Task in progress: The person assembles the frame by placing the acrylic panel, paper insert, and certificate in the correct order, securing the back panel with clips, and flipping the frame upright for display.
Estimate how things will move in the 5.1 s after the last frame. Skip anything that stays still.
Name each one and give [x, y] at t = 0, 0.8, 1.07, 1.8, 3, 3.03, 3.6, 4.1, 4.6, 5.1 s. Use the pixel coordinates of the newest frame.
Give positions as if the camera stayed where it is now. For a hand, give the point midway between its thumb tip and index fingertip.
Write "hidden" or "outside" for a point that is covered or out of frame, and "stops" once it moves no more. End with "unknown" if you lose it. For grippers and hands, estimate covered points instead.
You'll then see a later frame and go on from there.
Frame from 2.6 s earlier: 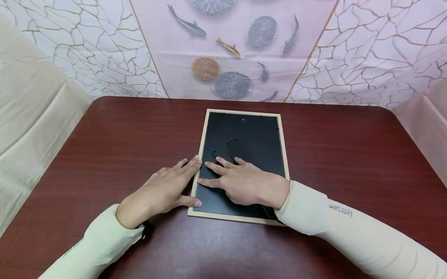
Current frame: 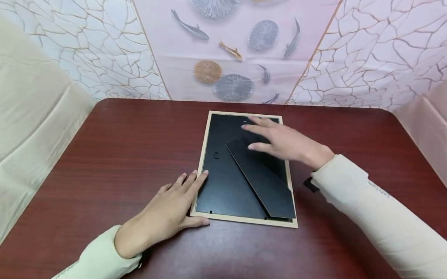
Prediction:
wooden picture frame: [245, 164] [245, 166] [245, 168] [243, 167] [256, 139] [257, 139] [262, 138] stops
left hand: [214, 194] [229, 202] [217, 196] [198, 169] [191, 125] [192, 125] [192, 123] [193, 126] [227, 142] [266, 140]
right hand: [249, 139] [255, 128] [261, 131] [279, 140] [243, 170] [243, 171] [253, 187] [259, 190] [366, 138] [362, 135]

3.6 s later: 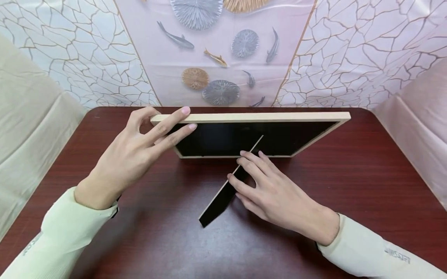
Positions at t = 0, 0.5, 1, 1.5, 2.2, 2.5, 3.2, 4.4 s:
wooden picture frame: [243, 138] [241, 137] [241, 135] [243, 135] [250, 141] [258, 145] [260, 146] [238, 132]
left hand: [178, 126] [179, 129] [210, 143] [247, 139] [241, 134] [253, 149] [274, 222] [195, 122]
right hand: [239, 184] [244, 187] [333, 134] [335, 132] [300, 184] [270, 195] [258, 98] [273, 97]

